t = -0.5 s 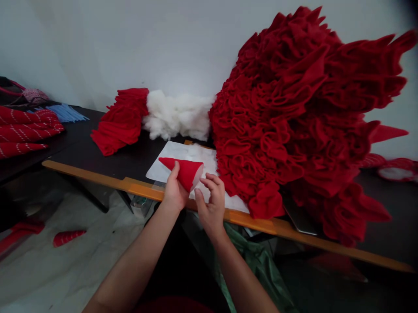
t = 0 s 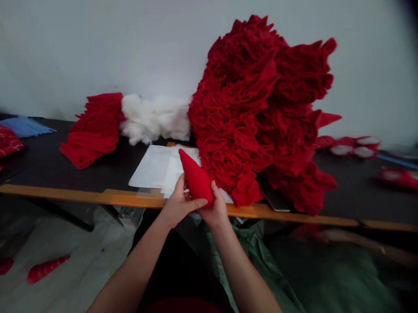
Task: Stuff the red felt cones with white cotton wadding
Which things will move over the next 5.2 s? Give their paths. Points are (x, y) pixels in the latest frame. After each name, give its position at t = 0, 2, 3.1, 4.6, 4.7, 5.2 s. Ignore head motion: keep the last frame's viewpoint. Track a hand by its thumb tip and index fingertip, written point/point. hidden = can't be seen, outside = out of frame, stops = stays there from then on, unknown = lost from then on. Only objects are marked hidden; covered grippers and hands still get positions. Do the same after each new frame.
left hand: (204, 203)/(193, 171) (175, 239)/(182, 215) (154, 148)/(156, 143) (102, 127)/(94, 122) (99, 114)/(92, 108) (121, 99)/(115, 95)

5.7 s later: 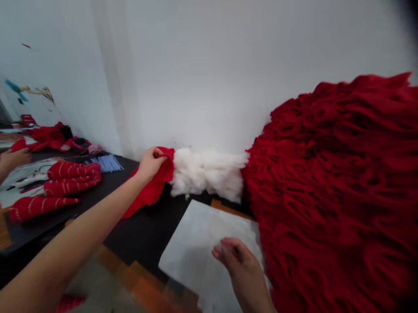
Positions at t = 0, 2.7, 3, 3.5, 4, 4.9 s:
red felt cone: (164, 163) outside outside outside outside outside
left hand: (164, 157)/(162, 156) (191, 272)/(192, 260) (188, 273)/(186, 259) (189, 282)/(188, 257) (196, 295)/(189, 260) (188, 288)/(194, 287)
right hand: (220, 243)/(221, 244) (204, 278)/(188, 285) (197, 294)/(195, 278) (204, 279)/(195, 275) (209, 301)/outside outside/(183, 282)

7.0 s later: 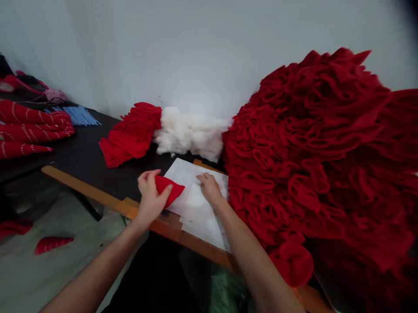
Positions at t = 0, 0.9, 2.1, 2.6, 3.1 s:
tuft of white cotton wadding: (216, 183) (212, 186) (224, 209) (204, 205) (204, 206)
left hand: (171, 187)/(162, 175) (212, 200)/(210, 198) (206, 220)/(204, 206) (202, 212)/(200, 207) (203, 218)/(204, 209)
right hand: (201, 183)/(195, 178) (214, 188)/(210, 187) (222, 209)/(227, 204) (208, 213)/(205, 204) (208, 211)/(208, 202)

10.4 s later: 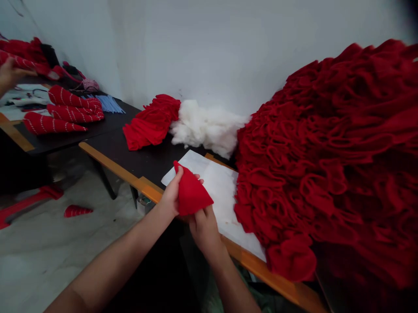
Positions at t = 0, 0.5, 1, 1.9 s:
red felt cone: (191, 192) (195, 192) (199, 193) (201, 192)
left hand: (182, 166)/(193, 176) (187, 169)/(194, 174) (192, 173)/(202, 174) (193, 175)/(204, 175)

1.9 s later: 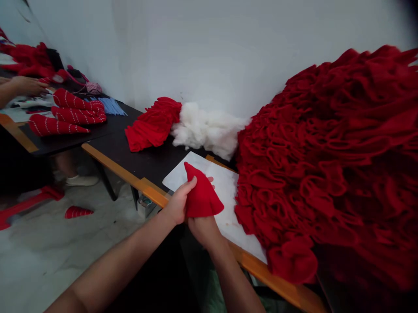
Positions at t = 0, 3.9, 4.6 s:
red felt cone: (202, 194) (196, 186) (185, 162)
tuft of white cotton wadding: hidden (195, 183) (184, 158)

